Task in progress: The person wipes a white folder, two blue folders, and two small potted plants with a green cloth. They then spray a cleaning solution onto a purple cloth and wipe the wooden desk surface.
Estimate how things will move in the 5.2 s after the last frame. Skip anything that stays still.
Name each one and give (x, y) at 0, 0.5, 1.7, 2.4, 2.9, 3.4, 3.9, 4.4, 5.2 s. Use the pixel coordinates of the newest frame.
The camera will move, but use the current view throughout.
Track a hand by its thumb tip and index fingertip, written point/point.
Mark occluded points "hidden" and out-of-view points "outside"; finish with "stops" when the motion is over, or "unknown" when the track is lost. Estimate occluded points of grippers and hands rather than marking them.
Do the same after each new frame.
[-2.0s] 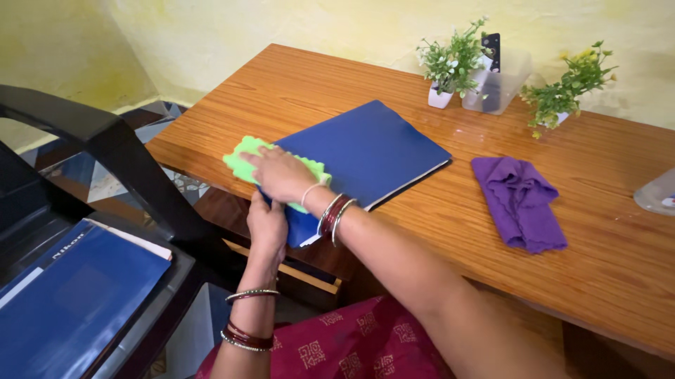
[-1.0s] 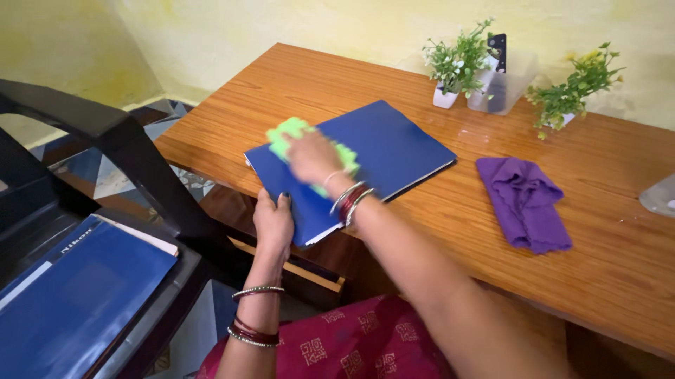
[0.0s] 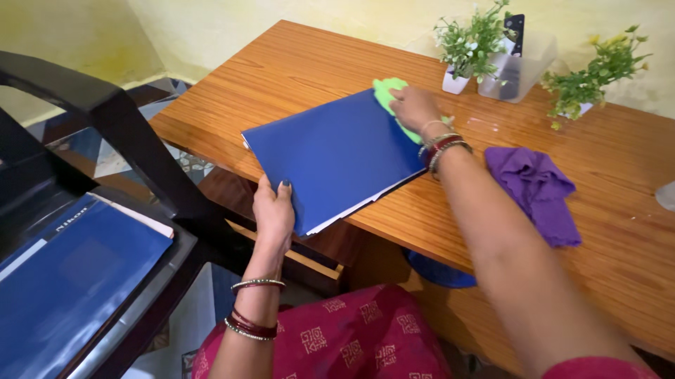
green cloth: (406, 107) (297, 138) (365, 112) (307, 205) (291, 166) (431, 129) (303, 173) (334, 110) (371, 122)
blue folder with white label: (337, 156) (351, 153) (344, 151) (348, 147) (351, 147) (341, 153) (351, 148) (345, 152) (343, 154)
left hand: (286, 181)/(283, 170) (281, 179)/(286, 171) (289, 181)/(290, 169) (236, 172)/(286, 164) (285, 175)/(282, 165) (288, 180)/(288, 166) stops
right hand: (393, 103)/(389, 93) (295, 150)/(274, 137) (354, 113)/(343, 98) (331, 210)/(301, 216) (284, 173)/(262, 153) (420, 127)/(413, 104) (298, 167)/(281, 158) (318, 101)/(314, 99) (362, 125)/(343, 106)

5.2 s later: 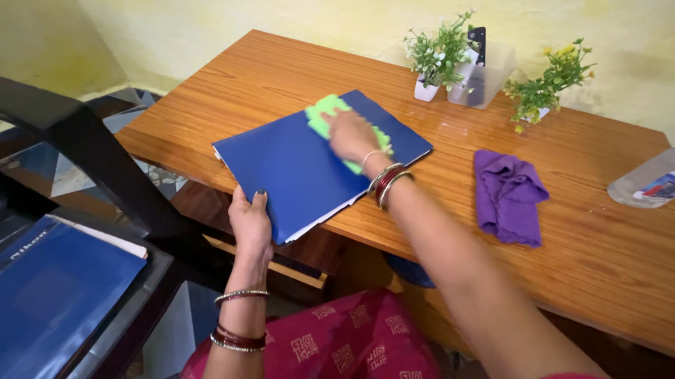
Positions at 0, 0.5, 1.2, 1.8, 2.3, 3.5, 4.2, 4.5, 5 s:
green cloth: (346, 130) (283, 166) (358, 131) (288, 138) (381, 123) (323, 102) (393, 177) (267, 242) (137, 323)
blue folder with white label: (320, 161) (324, 159) (320, 160) (323, 162) (315, 162) (291, 98) (298, 128) (89, 211) outside
left hand: (262, 189)/(262, 175) (263, 191)/(263, 179) (262, 188)/(264, 175) (263, 190)/(263, 177) (260, 188)/(261, 173) (260, 171)/(269, 161) (226, 192)/(192, 172) (15, 304)/outside outside
right hand: (338, 132)/(318, 114) (278, 172)/(254, 157) (348, 133)/(332, 115) (276, 140)/(257, 120) (366, 117)/(361, 100) (341, 127)/(338, 105) (391, 120)/(379, 114) (248, 172)/(226, 164) (102, 282)/(109, 277)

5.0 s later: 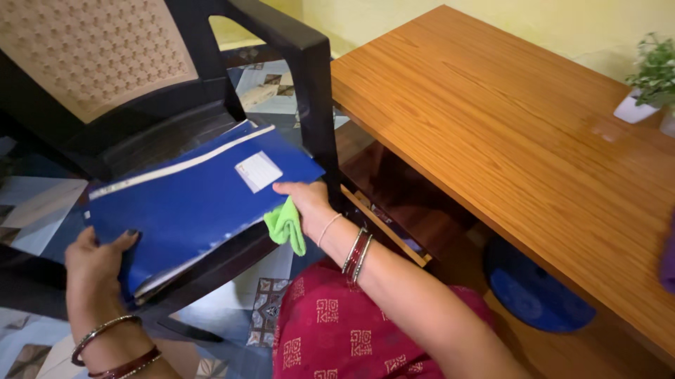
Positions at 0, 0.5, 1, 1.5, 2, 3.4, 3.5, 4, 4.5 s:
green cloth: (285, 225) (374, 159) (614, 129) (624, 160) (630, 169) (567, 158) (569, 161) (560, 167) (567, 163)
blue folder with white label: (200, 205) (351, 159) stops
small potted plant with white flowers: (651, 82) (651, 82) (651, 82) (651, 82) (660, 78) (565, 85) (576, 86) (589, 87) (569, 83)
left hand: (134, 232)/(124, 224) (161, 200)/(133, 187) (514, 146)/(515, 130) (581, 127)/(569, 101) (612, 117)/(590, 99) (523, 121)/(526, 118) (526, 124)/(535, 119) (528, 125)/(532, 122) (521, 125)/(527, 125)
right hand: (275, 184)/(277, 183) (374, 145)/(375, 137) (612, 135)/(635, 112) (598, 149)/(613, 141) (611, 162)/(612, 148) (576, 138)/(586, 125) (582, 134)/(591, 123) (577, 140)/(574, 131) (589, 135)/(571, 132)

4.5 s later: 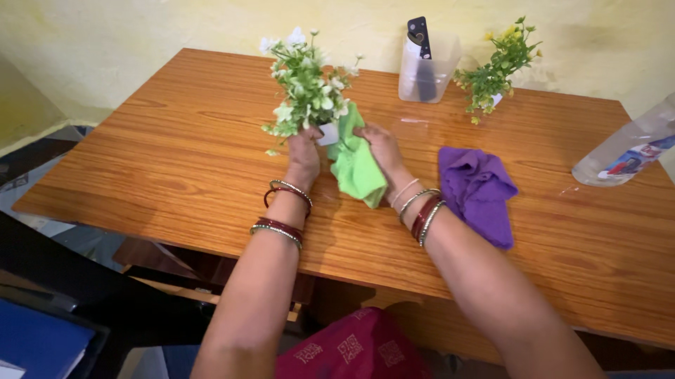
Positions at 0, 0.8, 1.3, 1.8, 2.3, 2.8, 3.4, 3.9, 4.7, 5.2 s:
green cloth: (355, 160) (344, 165) (343, 155) (346, 160) (350, 161) (348, 158) (272, 181) outside outside outside
small potted plant with white flowers: (311, 93) (307, 94) (297, 90) (300, 87) (339, 78) (330, 73) (180, 93) outside outside outside
left hand: (315, 133)/(319, 131) (310, 132)/(311, 116) (310, 129)/(311, 116) (317, 126)/(321, 119) (335, 119)/(326, 103) (331, 117)/(321, 102) (228, 145)/(208, 126) outside outside outside
right hand: (356, 129)/(344, 131) (343, 136)/(345, 113) (342, 134)/(341, 109) (351, 131)/(346, 137) (356, 127)/(349, 125) (353, 133)/(348, 122) (262, 147)/(253, 134) outside outside outside

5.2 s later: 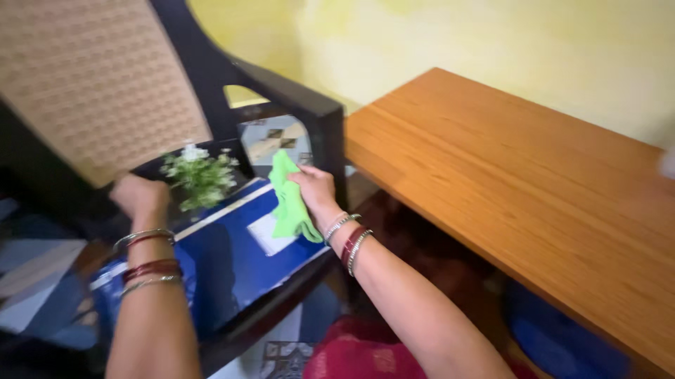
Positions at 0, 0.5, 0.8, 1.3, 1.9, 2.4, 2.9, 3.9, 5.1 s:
green cloth: (290, 200) (494, 142) (661, 194) outside outside (609, 178) (568, 203) (563, 182) (554, 188)
translucent plastic holder with remotes: (669, 160) (669, 160) (669, 160) (660, 149) (600, 151) (542, 143) (510, 150) (489, 144) (475, 143)
left hand: (151, 185)/(135, 181) (441, 127)/(450, 108) (610, 170)/(636, 144) outside (630, 151)/(627, 153) (570, 153)/(565, 147) (526, 157)/(553, 118) (564, 161)/(520, 97) (541, 152)/(492, 96)
right hand: (288, 176)/(286, 171) (521, 124)/(512, 117) outside outside outside (640, 162)/(642, 147) (603, 151)/(567, 147) (602, 150)/(600, 129) (598, 156)/(587, 136)

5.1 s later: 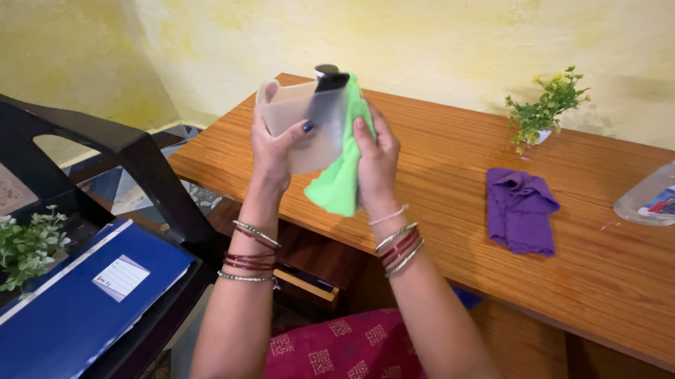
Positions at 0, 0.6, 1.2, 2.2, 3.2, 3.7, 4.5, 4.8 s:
green cloth: (344, 153) (341, 184) (337, 180) (324, 151) (90, 261) (79, 274) (195, 167) (395, 113)
translucent plastic holder with remotes: (306, 126) (328, 117) (325, 111) (254, 126) outside outside outside hidden
left hand: (312, 127)/(274, 84) (333, 118)/(291, 88) (326, 111)/(285, 79) (256, 131)/(223, 84) outside outside (139, 180)/(137, 147) (335, 121)/(339, 104)
right hand: (357, 119)/(358, 103) (345, 140)/(317, 131) (337, 158)/(326, 157) (314, 109)/(292, 103) (58, 220)/(15, 230) (68, 248)/(32, 258) (202, 142)/(172, 137) (411, 86)/(390, 71)

